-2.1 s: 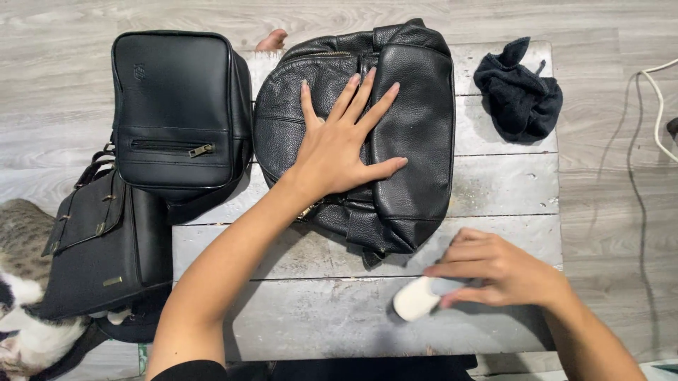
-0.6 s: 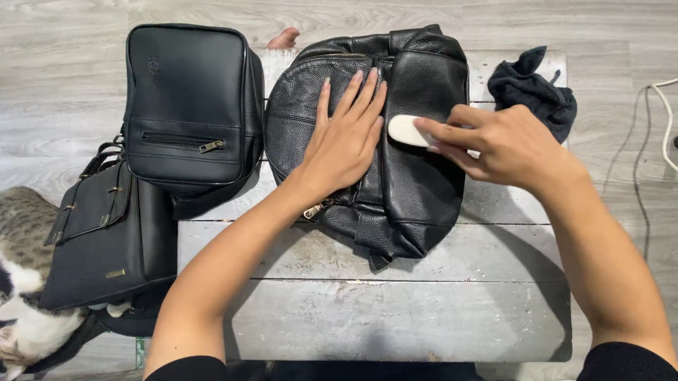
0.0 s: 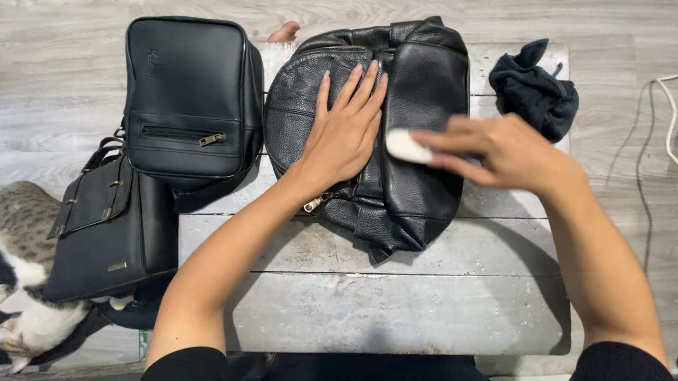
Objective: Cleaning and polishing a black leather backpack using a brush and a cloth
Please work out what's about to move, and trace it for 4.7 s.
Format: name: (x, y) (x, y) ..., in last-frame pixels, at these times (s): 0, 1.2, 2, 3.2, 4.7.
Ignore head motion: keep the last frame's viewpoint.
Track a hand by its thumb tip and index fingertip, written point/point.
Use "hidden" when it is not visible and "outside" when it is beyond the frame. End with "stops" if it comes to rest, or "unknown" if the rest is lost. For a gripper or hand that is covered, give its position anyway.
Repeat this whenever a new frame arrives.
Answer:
white brush with grey handle: (434, 151) (436, 183) (438, 192) (471, 145) (454, 151)
left hand: (378, 117)/(381, 76) (395, 123)/(382, 76) (405, 133)/(385, 77) (400, 132)/(384, 78) (391, 124)/(382, 80)
right hand: (438, 157)/(414, 136) (443, 192)/(416, 166) (447, 194)/(419, 172) (469, 160)/(460, 135) (457, 156)/(441, 140)

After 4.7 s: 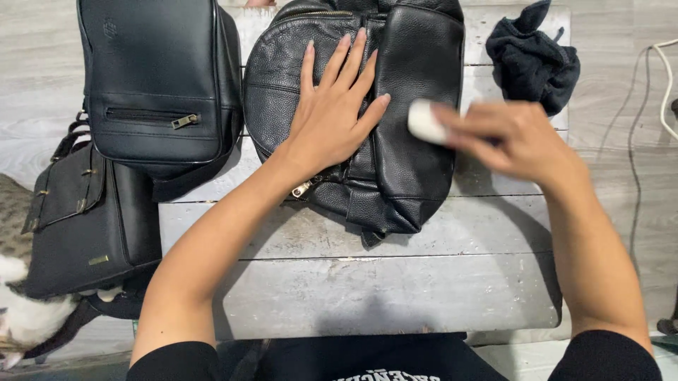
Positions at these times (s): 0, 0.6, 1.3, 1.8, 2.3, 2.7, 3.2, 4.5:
white brush with grey handle: (451, 129) (457, 95) (459, 81) (429, 40) (421, 45) (431, 163) (436, 205) (460, 137)
left hand: (384, 101)/(374, 51) (386, 103)/(376, 53) (385, 101)/(373, 51) (386, 103)/(374, 53) (389, 117)/(374, 50) (369, 98)/(381, 51) (382, 94)/(379, 51) (385, 95)/(379, 54)
right hand: (455, 134)/(438, 117) (457, 100)/(453, 70) (457, 89)/(464, 60) (425, 49)/(430, 9) (423, 46)/(419, 13) (433, 174)/(414, 145) (443, 214)/(412, 197) (458, 143)/(451, 113)

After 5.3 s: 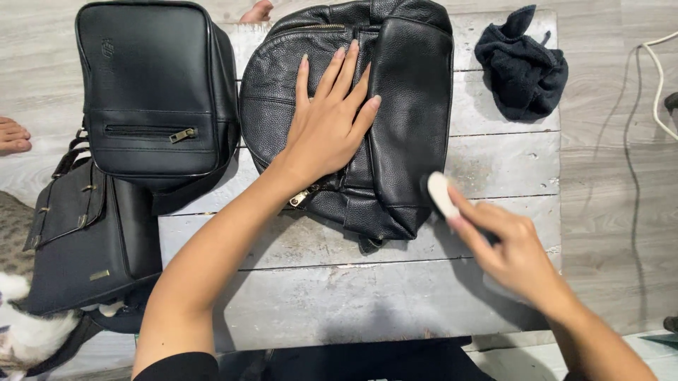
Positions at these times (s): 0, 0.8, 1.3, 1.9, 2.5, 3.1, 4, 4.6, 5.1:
white brush with grey handle: (458, 213) (451, 78) (414, 47) (417, 122) (435, 130) (457, 68) (430, 184) (419, 186) (433, 178)
left hand: (375, 103)/(369, 63) (375, 105)/(369, 61) (374, 107)/(364, 66) (364, 90)/(365, 64) (372, 98)/(376, 62) stops
right hand: (454, 227)/(446, 193) (450, 84)/(452, 53) (412, 59)/(411, 26) (420, 134)/(405, 105) (434, 141)/(420, 109) (455, 77)/(461, 45) (437, 197)/(411, 173) (422, 192)/(395, 173) (433, 190)/(411, 163)

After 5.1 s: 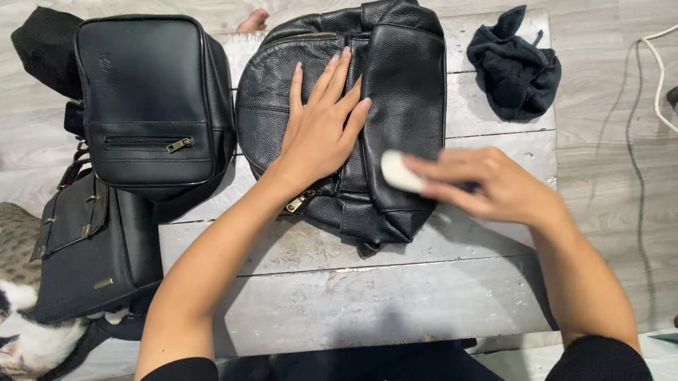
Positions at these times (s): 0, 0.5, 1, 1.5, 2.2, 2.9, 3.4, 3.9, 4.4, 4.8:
white brush with grey handle: (427, 180) (438, 165) (447, 67) (444, 101) (395, 81) (429, 132) (446, 139) (443, 224) (453, 158) (444, 71)
right hand: (428, 192)/(406, 166) (435, 178)/(415, 152) (443, 75)/(448, 41) (443, 109)/(447, 77) (396, 88)/(390, 50) (426, 141)/(412, 113) (443, 145)/(435, 113) (435, 238)/(424, 203) (452, 161)/(449, 130) (441, 75)/(444, 42)

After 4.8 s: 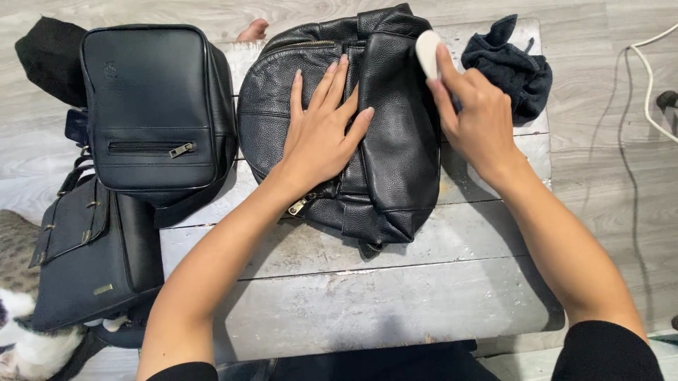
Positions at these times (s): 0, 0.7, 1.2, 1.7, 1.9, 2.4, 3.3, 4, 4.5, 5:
white brush with grey handle: (439, 76) (416, 102) (432, 211) (433, 282) (392, 293) (396, 283) stops
dark navy cloth: (509, 70) (509, 70) (509, 70) (509, 70) (509, 70) (509, 70) (395, 32) (403, 216) (429, 188) (384, 146)
left hand: (368, 113)/(364, 74) (368, 114)/(362, 77) (359, 108)/(362, 72) (362, 108)/(363, 73) (361, 108)/(362, 75) (374, 117)/(368, 76) (374, 128)/(365, 76) (371, 117)/(361, 106) stops
right hand: (436, 80)/(439, 48) (416, 108)/(411, 78) (434, 224)/(409, 198) (431, 293)/(410, 262) (391, 300)/(376, 272) (437, 244)/(437, 215) (378, 50)/(389, 34) (394, 241)/(395, 224) (422, 207)/(430, 195) (376, 170)/(376, 151)

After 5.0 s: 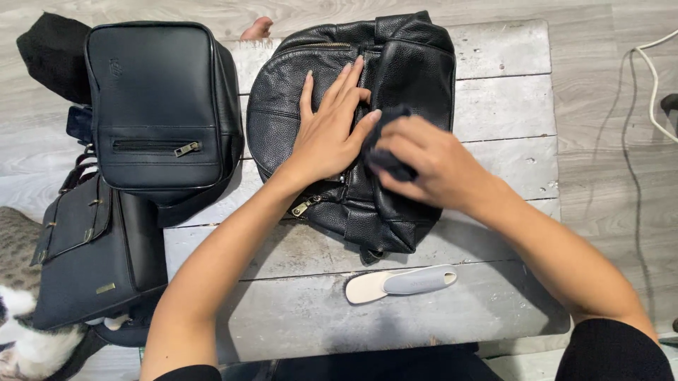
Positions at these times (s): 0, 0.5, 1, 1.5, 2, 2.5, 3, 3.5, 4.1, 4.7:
dark navy cloth: (390, 146) (423, 199) (445, 131) (427, 151) (426, 48) (441, 89) (433, 98) (499, 77) (501, 96) (501, 96)
left hand: (375, 116)/(365, 106) (376, 116)/(364, 108) (376, 120)/(365, 110) (375, 119)/(364, 105) (373, 122)/(362, 110) (374, 121)/(363, 112) (372, 120)/(363, 110) (375, 122)/(364, 109) (383, 116)/(365, 128) (390, 138)/(366, 136)
right hand: (382, 170)/(381, 152) (419, 219)/(422, 202) (436, 145)/(446, 127) (415, 165)/(419, 156) (405, 59)/(413, 42) (429, 102)/(432, 82) (426, 119)/(417, 95) (475, 78)/(497, 64) (427, 343)/(400, 284) (415, 280)/(415, 271)

